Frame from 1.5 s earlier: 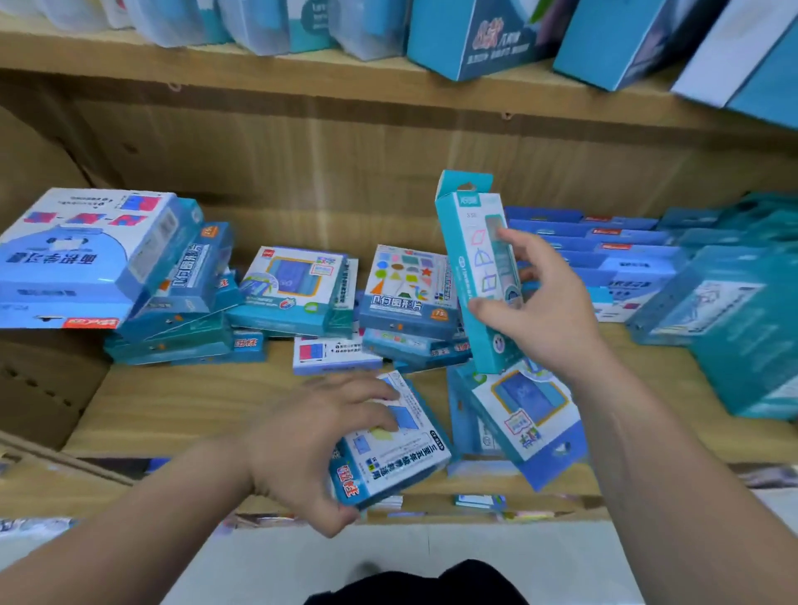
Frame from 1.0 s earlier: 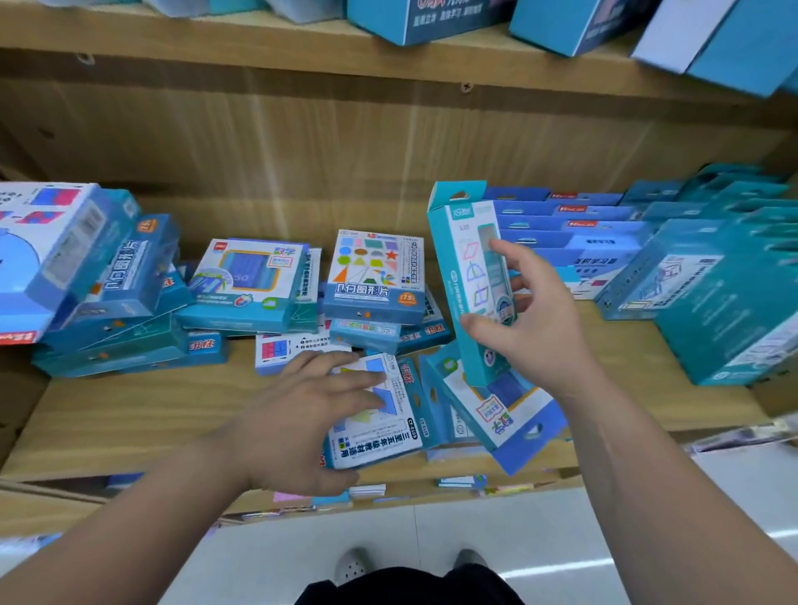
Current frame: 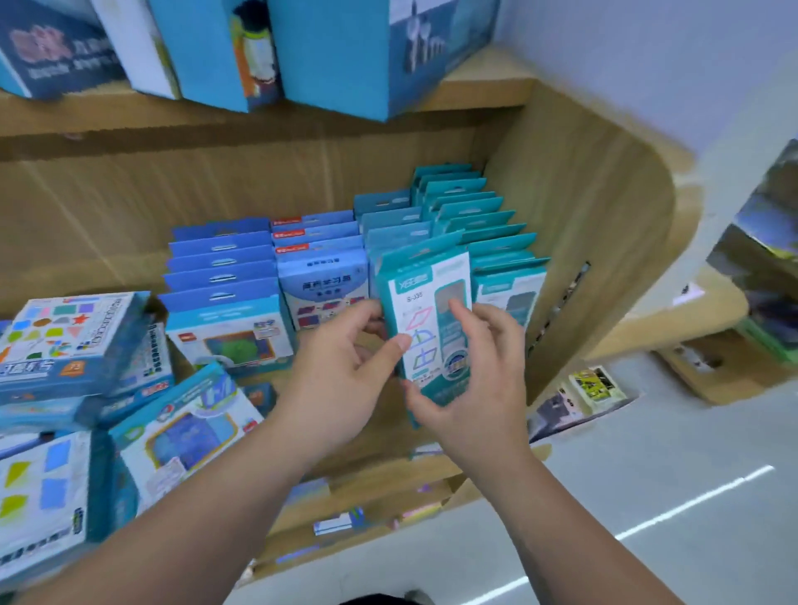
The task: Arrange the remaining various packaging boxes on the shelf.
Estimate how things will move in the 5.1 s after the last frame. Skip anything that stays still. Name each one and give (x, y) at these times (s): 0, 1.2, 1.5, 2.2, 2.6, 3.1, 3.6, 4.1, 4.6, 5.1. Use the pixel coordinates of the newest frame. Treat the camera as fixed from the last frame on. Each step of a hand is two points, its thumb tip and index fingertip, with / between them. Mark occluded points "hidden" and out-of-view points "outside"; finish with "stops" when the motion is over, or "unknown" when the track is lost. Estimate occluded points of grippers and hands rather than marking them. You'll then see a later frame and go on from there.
tall teal box with outline shape drawings: (430, 324) (496, 329) (508, 347) stops
Deli counting sticks box with blue hang tab: (187, 439) (187, 439) (187, 439) (201, 446) (201, 447) (179, 445) (179, 444) (170, 447) (157, 436) (159, 462)
blue box of colorful geometric shape pieces: (69, 339) (69, 339) (69, 339) (69, 339) (81, 337) (89, 334) (97, 347) (94, 342) outside (81, 347)
light blue box with wireframe cuboid drawings: (50, 409) (50, 409) (50, 409) (50, 409) hidden hidden hidden (101, 363) outside (55, 370)
left hand: (402, 336)/(411, 313) (456, 347)/(454, 329) (307, 379)/(300, 362) (82, 451)/(77, 419) (112, 393)/(63, 328) (125, 385)/(69, 338) (91, 417)/(52, 336) (47, 418)/(17, 337) outside (11, 445)/outside
right hand: (410, 380)/(456, 305) (488, 377)/(491, 332) (366, 394)/(361, 361) (217, 445)/(223, 401) (217, 436)/(234, 411) (198, 428)/(212, 417) (200, 428)/(209, 407) (195, 419)/(194, 395) (176, 410)/(177, 389) (7, 381)/(28, 339)

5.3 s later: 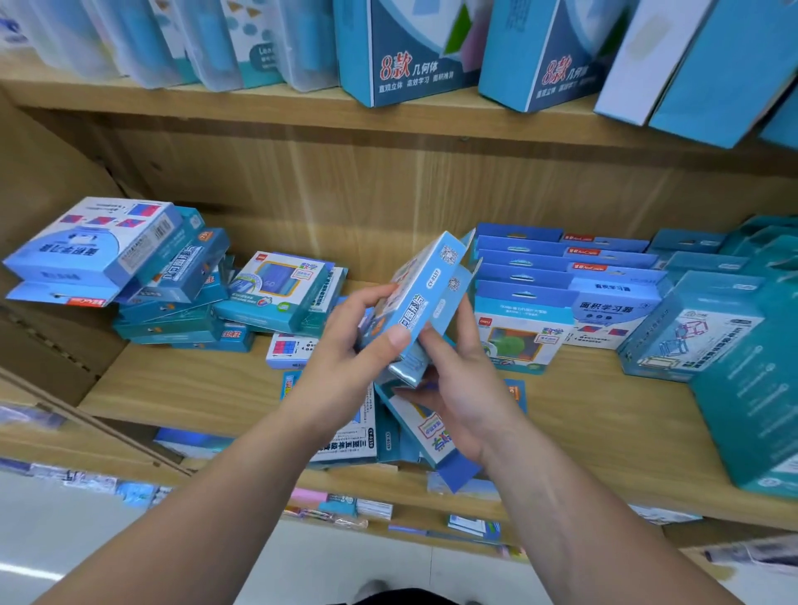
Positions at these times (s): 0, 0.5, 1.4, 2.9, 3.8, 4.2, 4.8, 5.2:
Deli counting sticks box with blue hang tab: (430, 430) (430, 430) (430, 430) (430, 430) (448, 406) (445, 403) (436, 391) (448, 318)
blue box of colorful geometric shape pieces: (411, 289) (294, 272) (279, 292) stops
light blue box with wireframe cuboid drawings: (433, 324) (444, 315) (634, 345) (715, 350) (713, 358) stops
left hand: (414, 338)/(402, 293) (325, 306)/(285, 264) (598, 333)/(609, 306) (687, 350)/(663, 307) (391, 386)/(375, 358) (426, 422)/(402, 354) (415, 418)/(403, 316) (373, 363)/(379, 319)
right hand: (412, 314)/(424, 281) (459, 310)/(449, 288) (668, 359)/(682, 343) (700, 409)/(715, 357) (482, 422)/(484, 384) (449, 426)/(470, 404) (432, 406)/(457, 355) (455, 305)/(485, 280)

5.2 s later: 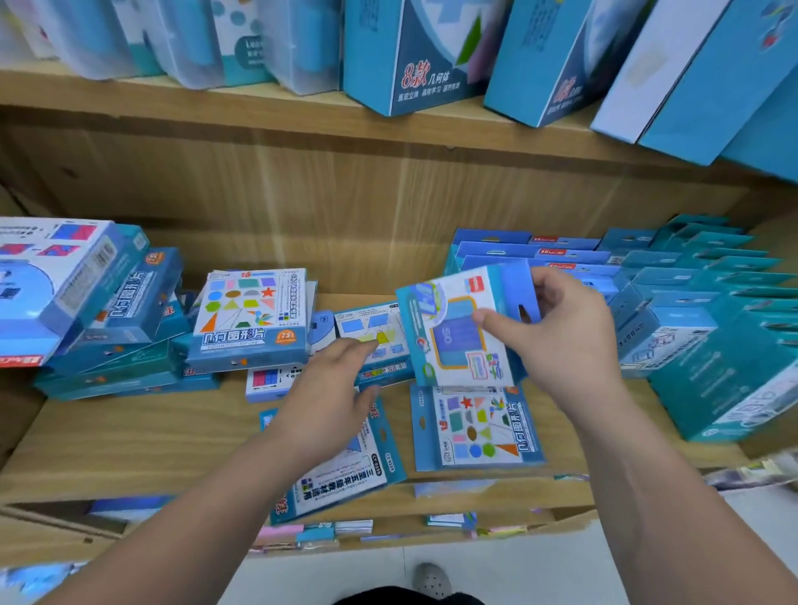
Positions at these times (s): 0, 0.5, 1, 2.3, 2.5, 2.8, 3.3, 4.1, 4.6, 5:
teal and white box with yellow triangles and blue quadrilaterals: (334, 462) (334, 462) (334, 462) (338, 458) (339, 457) (375, 417) (391, 346) (418, 405) (402, 430) (402, 430)
second teal and white box with yellow triangles: (377, 339) (377, 339) (377, 339) (377, 339) (377, 339) (377, 339) (377, 339) (422, 451) (406, 483) (406, 483)
Deli counting sticks box with blue hang tab: (464, 329) (410, 250) (397, 272) (408, 267) stops
second blue box of colorful geometric shape pieces: (478, 427) (478, 427) (478, 427) (491, 443) (494, 453) (509, 439) (545, 428) (589, 424) (570, 421) (578, 410)
left hand: (377, 382)/(376, 335) (385, 374)/(388, 340) (387, 386)/(390, 354) (363, 520)/(346, 388) (362, 518)/(343, 389) (402, 485)/(361, 360) (427, 388)/(405, 306) (449, 461)/(439, 338) (444, 414)/(413, 330) (318, 336)/(262, 294)
right hand: (473, 316)/(501, 289) (414, 250)/(416, 214) (394, 264)/(385, 228) (460, 466)/(471, 382) (464, 470)/(485, 403) (478, 434)/(511, 389) (513, 426)/(536, 368) (568, 484)/(542, 379) (506, 417)/(497, 373) (457, 399)/(450, 393)

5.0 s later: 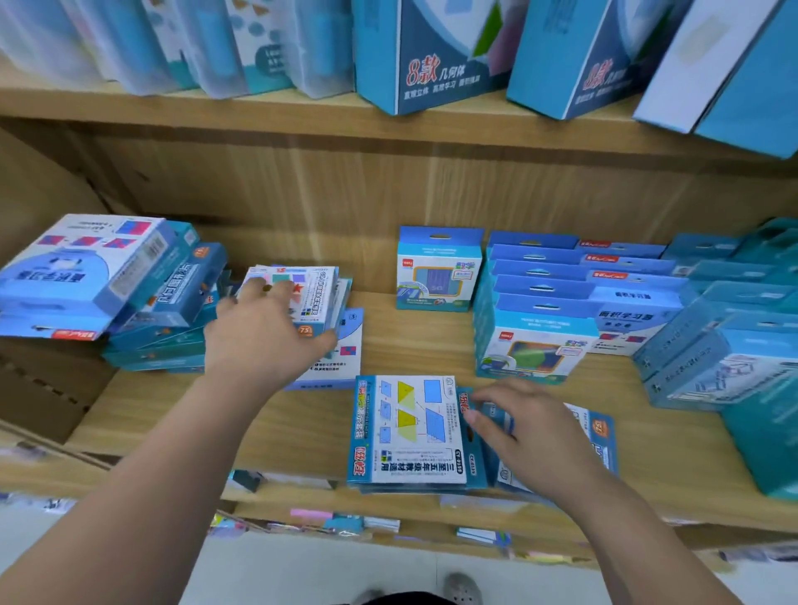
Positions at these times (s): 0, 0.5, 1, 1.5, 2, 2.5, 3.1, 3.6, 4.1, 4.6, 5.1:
blue box of colorful geometric shape pieces: (289, 303) (461, 341) (583, 451) (567, 435) stops
second Deli counting sticks box with blue hang tab: (335, 310) (335, 310) (335, 310) (335, 310) (289, 299) (304, 305) (365, 292) (402, 309) (425, 276) (441, 274) (442, 270)
left hand: (336, 333)/(290, 289) (457, 420)/(454, 328) (511, 458)/(476, 377) (420, 388)/(394, 344) (322, 322)/(280, 290) (328, 326)/(308, 295) (386, 342)/(341, 256) (372, 292)/(370, 264) (395, 281)/(394, 261) (414, 274)/(417, 261) (379, 290)/(355, 263)
right hand: (469, 410)/(468, 403) (543, 353)/(524, 348) (612, 420)/(611, 412) (572, 399)/(595, 377) (400, 359)/(409, 346) (380, 382)/(396, 379) (407, 314)/(404, 300) (429, 307)/(428, 284) (511, 296)/(528, 274) (507, 301)/(521, 273) (505, 301)/(519, 272)

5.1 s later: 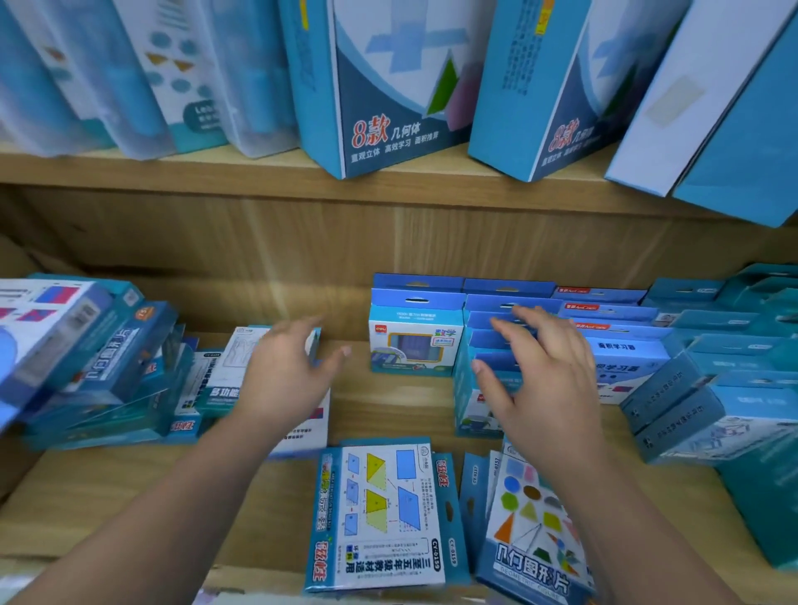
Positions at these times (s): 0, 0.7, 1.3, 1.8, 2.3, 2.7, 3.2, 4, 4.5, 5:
white and dark teal multifunction kit box: (243, 368) (268, 366) (187, 466) (203, 496) (257, 458) stops
blue and white area learning kit box: (305, 430) (305, 430) (281, 411) (277, 373) (300, 385) (366, 423) (579, 413) (656, 405) (626, 392) (625, 390)
left hand: (345, 348)/(319, 316) (307, 398)/(279, 339) (212, 538)/(213, 466) (197, 573)/(208, 500) (256, 540)/(274, 464) (272, 418)/(291, 386) (502, 421)/(518, 378) (624, 391)/(606, 376) (594, 378)/(575, 348) (595, 386)/(571, 363)
right hand: (481, 361)/(496, 326) (327, 409)/(337, 378) (285, 463)/(289, 364) (291, 423)/(302, 316) (307, 465)/(338, 331) (369, 520)/(398, 376) (621, 436)/(691, 371) (699, 440)/(711, 399) (639, 460)/(641, 406) (659, 465)/(641, 440)

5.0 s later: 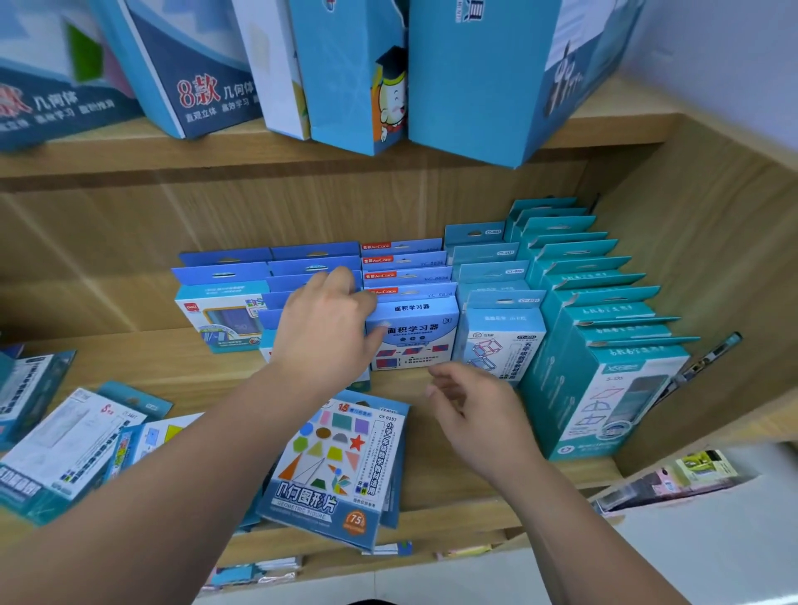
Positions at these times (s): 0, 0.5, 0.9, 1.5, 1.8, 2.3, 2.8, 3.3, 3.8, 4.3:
second blue and white area learning kit box: outside outside outside outside outside outside (212, 348) (399, 342) (417, 350) (416, 346)
left hand: (380, 328)/(359, 311) (196, 365)/(167, 331) outside outside outside outside (144, 368)/(136, 299) (355, 344)/(358, 309) (392, 335)/(392, 292) (387, 333)/(391, 291)
right hand: (429, 388)/(427, 370) (273, 352)/(272, 335) outside outside outside outside (240, 339)/(253, 315) (440, 371)/(465, 333) (465, 384)/(487, 320) (454, 393)/(494, 320)

